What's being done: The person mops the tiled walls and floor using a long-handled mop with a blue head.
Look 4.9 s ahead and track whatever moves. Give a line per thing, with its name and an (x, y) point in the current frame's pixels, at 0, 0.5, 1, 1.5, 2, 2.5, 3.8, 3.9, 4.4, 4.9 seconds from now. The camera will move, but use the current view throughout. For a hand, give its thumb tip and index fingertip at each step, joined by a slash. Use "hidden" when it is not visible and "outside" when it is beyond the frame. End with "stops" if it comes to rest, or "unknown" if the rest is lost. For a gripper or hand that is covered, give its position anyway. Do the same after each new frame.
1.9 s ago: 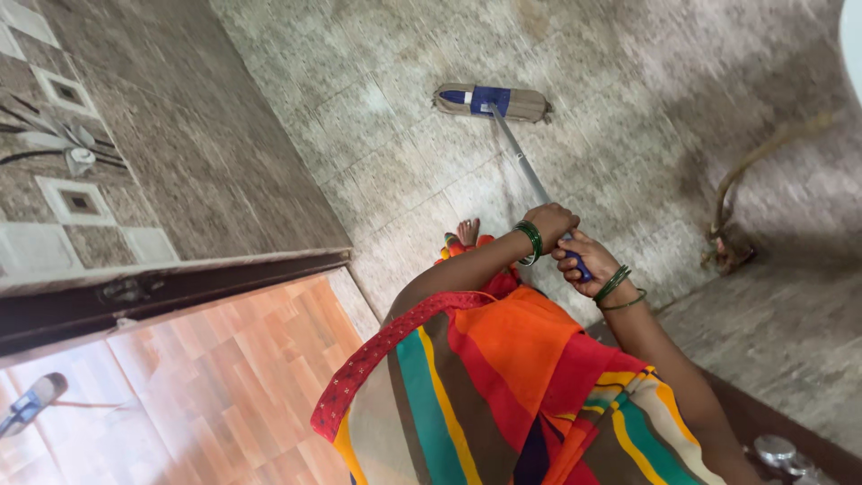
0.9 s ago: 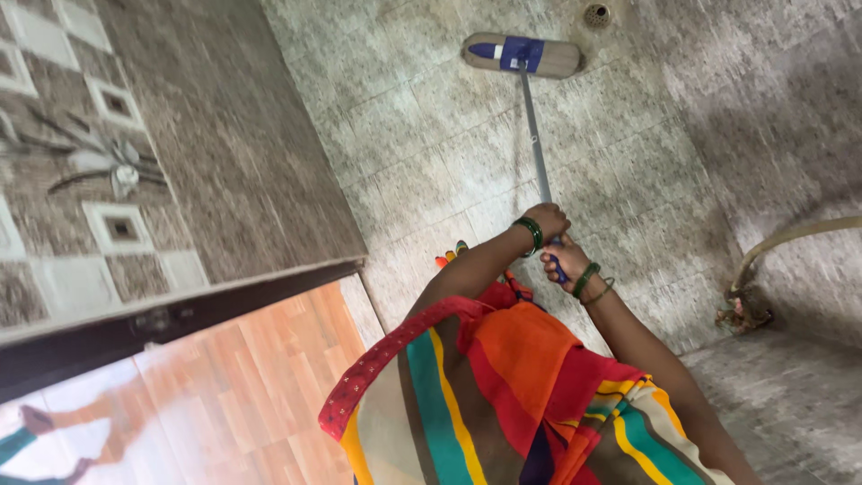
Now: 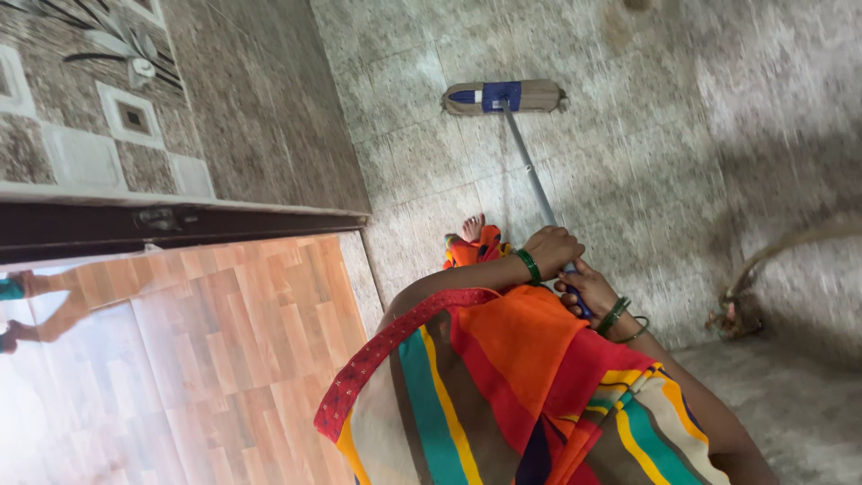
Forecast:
long-handled flat mop with blue head: (525, 159) (519, 91) (508, 171) (483, 200) (476, 136) (473, 119) (443, 128) (437, 109) (455, 145) (447, 215)
left hand: (566, 267)/(573, 257) (536, 178)/(540, 173) (553, 262)/(557, 253) (562, 290)/(564, 279) (530, 222)/(533, 210) (521, 216)/(526, 202) (497, 208)/(498, 204) (490, 174)/(487, 174) (512, 212)/(510, 211) (527, 284)/(526, 274)
right hand: (563, 277)/(562, 267) (518, 194)/(521, 187) (542, 275)/(544, 268) (561, 301)/(551, 289) (522, 229)/(523, 221) (514, 224)/(510, 215) (476, 250)/(483, 250) (467, 216)/(472, 215) (489, 250)/(497, 253) (499, 310)/(509, 312)

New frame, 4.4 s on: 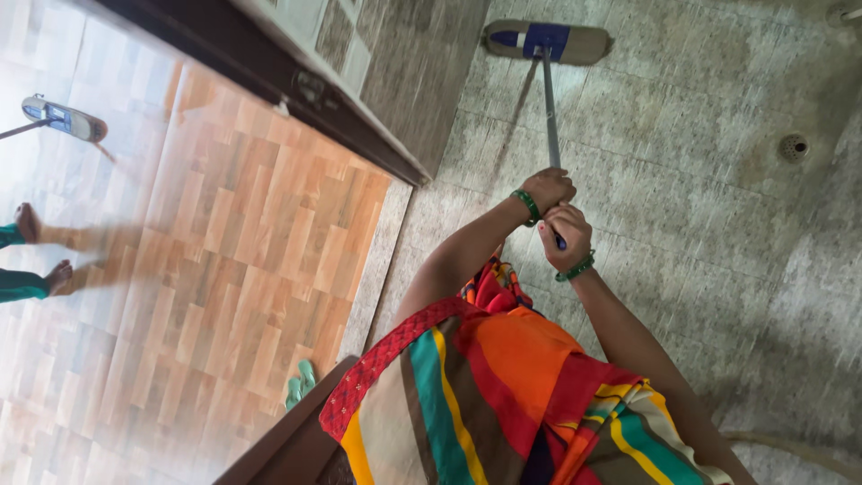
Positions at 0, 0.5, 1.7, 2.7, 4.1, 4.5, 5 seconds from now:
long-handled flat mop with blue head: (551, 109) (519, 170) (529, 115) (494, 177) (515, 190) (526, 158) (553, 103)
left hand: (570, 200)/(567, 198) (559, 269)/(563, 259) (548, 210)/(551, 207) (517, 281)/(516, 272) (555, 280)/(552, 273) (540, 263)/(542, 257) (555, 199)/(556, 195)
right hand: (542, 222)/(546, 229) (538, 276)/(543, 283) (519, 219)/(524, 224) (488, 290)/(505, 294) (520, 285)/(533, 291) (515, 274)/(524, 278) (528, 212)/(535, 218)

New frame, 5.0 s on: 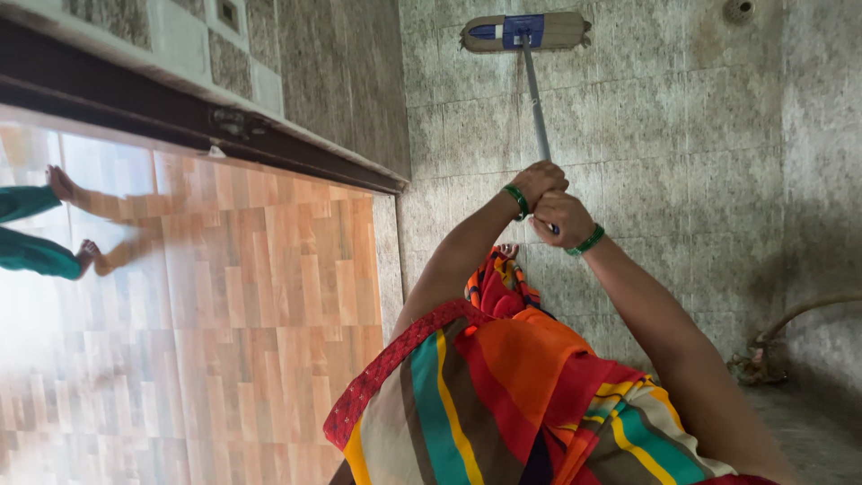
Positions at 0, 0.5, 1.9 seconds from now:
long-handled flat mop with blue head: (535, 97) (526, 168) (525, 123)
left hand: (562, 196)/(561, 191) (570, 265)/(570, 259) (555, 225)/(557, 220)
right hand: (534, 220)/(544, 225) (542, 289)/(556, 292) (530, 246)/(536, 247)

